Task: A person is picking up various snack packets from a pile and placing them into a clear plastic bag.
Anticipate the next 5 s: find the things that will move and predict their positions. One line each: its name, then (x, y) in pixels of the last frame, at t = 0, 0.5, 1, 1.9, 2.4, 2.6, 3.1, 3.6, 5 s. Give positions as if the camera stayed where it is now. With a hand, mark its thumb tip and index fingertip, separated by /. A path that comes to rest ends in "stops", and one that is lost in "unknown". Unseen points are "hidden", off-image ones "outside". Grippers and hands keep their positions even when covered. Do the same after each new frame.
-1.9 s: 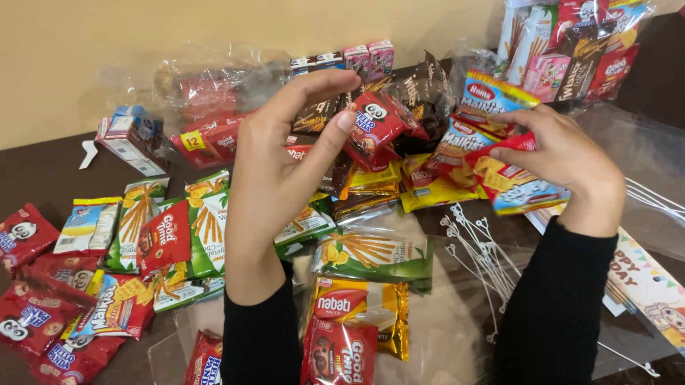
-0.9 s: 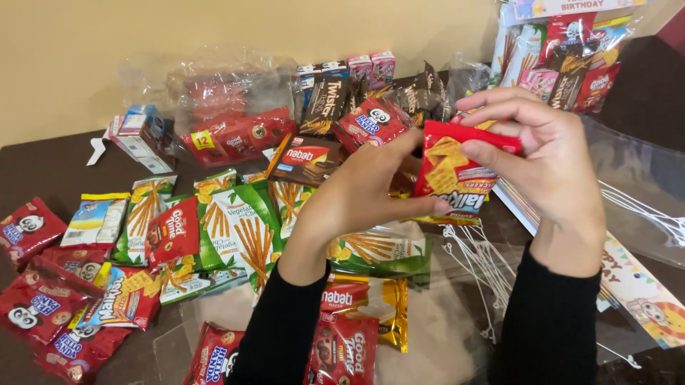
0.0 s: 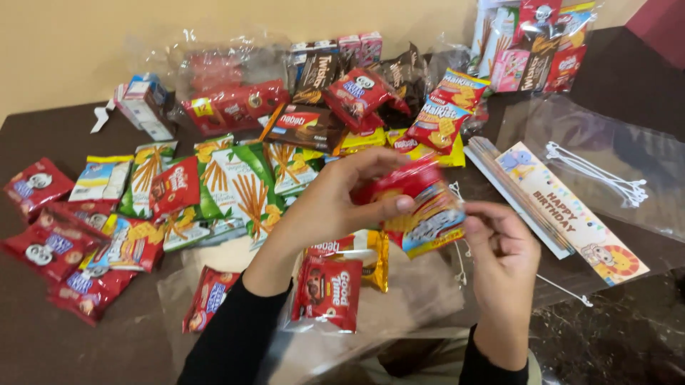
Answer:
red and blue Malkist cracker packet: (420, 206) (377, 259) (388, 266) (381, 257) (381, 246) (384, 247) (382, 248) (547, 265) (549, 283)
left hand: (410, 204)/(413, 171) (355, 248)/(350, 235) (369, 280)/(377, 264) (339, 263)/(358, 263) (371, 300)/(376, 285) (370, 299)/(371, 287) (360, 294)/(364, 271) (327, 262)/(334, 238) (319, 256)/(325, 239)
right hand: (468, 218)/(466, 209) (423, 241)/(417, 235) (412, 225)/(403, 231) (426, 239)/(423, 248) (436, 232)/(431, 244) (438, 231)/(431, 244) (442, 241)/(429, 249) (567, 289)/(598, 289) (582, 301)/(597, 288)

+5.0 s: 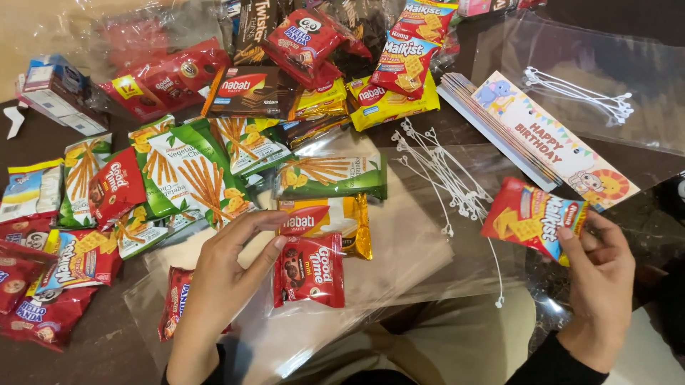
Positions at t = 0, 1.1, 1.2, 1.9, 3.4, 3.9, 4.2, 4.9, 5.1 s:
red and blue Malkist cracker packet: (535, 219) (438, 236) (436, 237) (391, 259) (388, 268) (384, 266) stops
left hand: (282, 239)/(288, 218) (331, 310)/(305, 235) (333, 310)/(308, 236) (328, 303)/(303, 233) (333, 308)/(303, 232) unknown
right hand: (569, 232)/(583, 216) (471, 246)/(445, 204) (470, 247)/(446, 207) (421, 256)/(404, 238) (407, 254)/(402, 246) (405, 251)/(393, 243) (403, 249)/(394, 243) (399, 247)/(376, 239) (399, 251)/(379, 242)

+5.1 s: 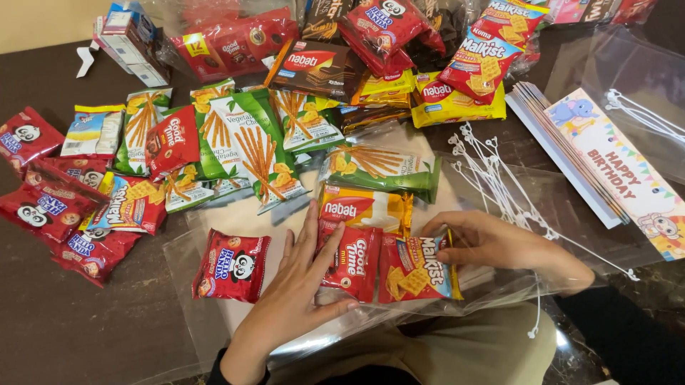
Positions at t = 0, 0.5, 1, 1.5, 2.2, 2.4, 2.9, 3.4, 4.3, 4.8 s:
red and blue Malkist cracker packet: (418, 267) (416, 263) (417, 262) (418, 261) (413, 269) (411, 269) (406, 271) (400, 275) stops
left hand: (359, 302)/(345, 222) (360, 303)/(346, 222) (357, 301)/(356, 232) (358, 302)/(354, 230) (357, 301)/(354, 230) (357, 299)/(355, 230) (358, 302)/(355, 230) (358, 302)/(355, 230) (369, 312)/(374, 246) (367, 309)/(384, 258)

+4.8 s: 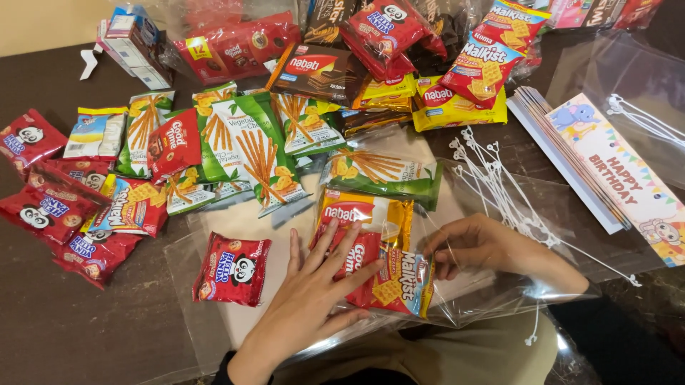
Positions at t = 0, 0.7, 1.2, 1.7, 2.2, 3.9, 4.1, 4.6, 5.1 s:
left hand: (367, 313)/(385, 262) (374, 320)/(384, 263) (370, 318)/(382, 264) (275, 266)/(271, 225) (248, 272)/(237, 230) (233, 175)/(214, 140) (241, 163)/(220, 129) (155, 44)/(135, 28) (132, 44)/(147, 34)
right hand: (439, 262)/(420, 255) (437, 258)/(425, 262) (458, 238)/(430, 212) (567, 231)/(536, 228) (671, 274)/(653, 251) (635, 331)/(606, 305) (623, 322)/(603, 295) (485, 199)/(462, 179) (449, 195)/(434, 183)

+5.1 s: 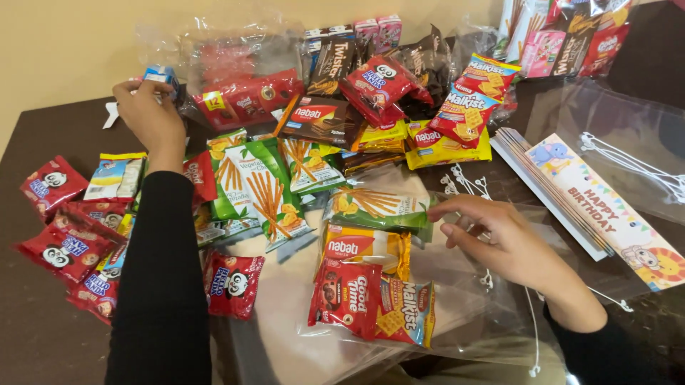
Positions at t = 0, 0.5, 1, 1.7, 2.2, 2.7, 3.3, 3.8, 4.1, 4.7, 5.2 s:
small blue and brown milk carton: (158, 86) (174, 112) (419, 214) (528, 229) (627, 283) (570, 275) (607, 274) (585, 293) (573, 297) (519, 271) (457, 258)
left hand: (156, 98)/(170, 90) (150, 87)/(164, 89) (401, 188)/(417, 181) (373, 189)/(387, 175) (363, 190)/(377, 177) (359, 188)/(372, 173) (362, 193)/(374, 179) (369, 199)/(381, 189) (369, 200)/(381, 189) (358, 228)/(373, 211) (354, 273)/(357, 230)
right hand: (444, 228)/(430, 218) (461, 232)/(446, 223) (438, 232)/(428, 187) (546, 250)/(545, 212) (649, 299)/(654, 286) (603, 283)/(587, 263) (643, 282)/(613, 261) (618, 306)/(582, 281) (604, 311)/(582, 300) (548, 281)/(524, 252) (482, 260)/(459, 236)

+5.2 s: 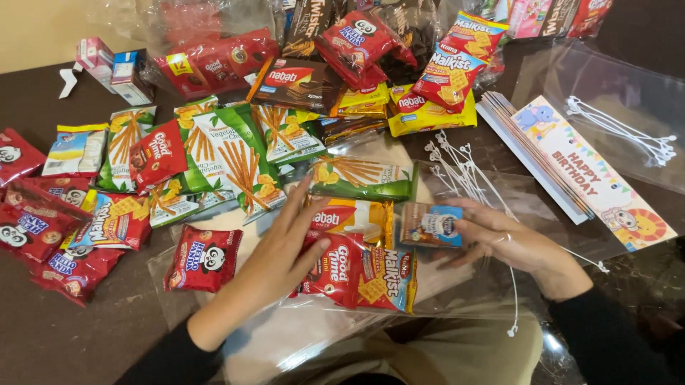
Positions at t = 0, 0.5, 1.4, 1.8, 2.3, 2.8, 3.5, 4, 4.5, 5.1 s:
small blue and brown milk carton: (432, 225) (407, 216) (389, 214) (378, 220) (360, 216) (349, 213) (335, 208) stops
left hand: (328, 242)/(330, 199) (331, 249)/(334, 206) (332, 253)/(335, 205) (334, 252)/(328, 198) (333, 250)/(324, 195) (331, 250)/(313, 188) (331, 249)/(319, 191) (351, 272)/(353, 218) (354, 274)/(356, 221) (346, 269)/(349, 213)
right hand: (458, 226)/(436, 203) (428, 214)/(409, 196) (416, 234)/(394, 199) (408, 227)/(383, 205) (389, 223)/(388, 218) (398, 232)/(379, 228) (396, 231)/(363, 214) (403, 237)/(366, 218) (411, 235)/(373, 224) (407, 239)/(381, 230)

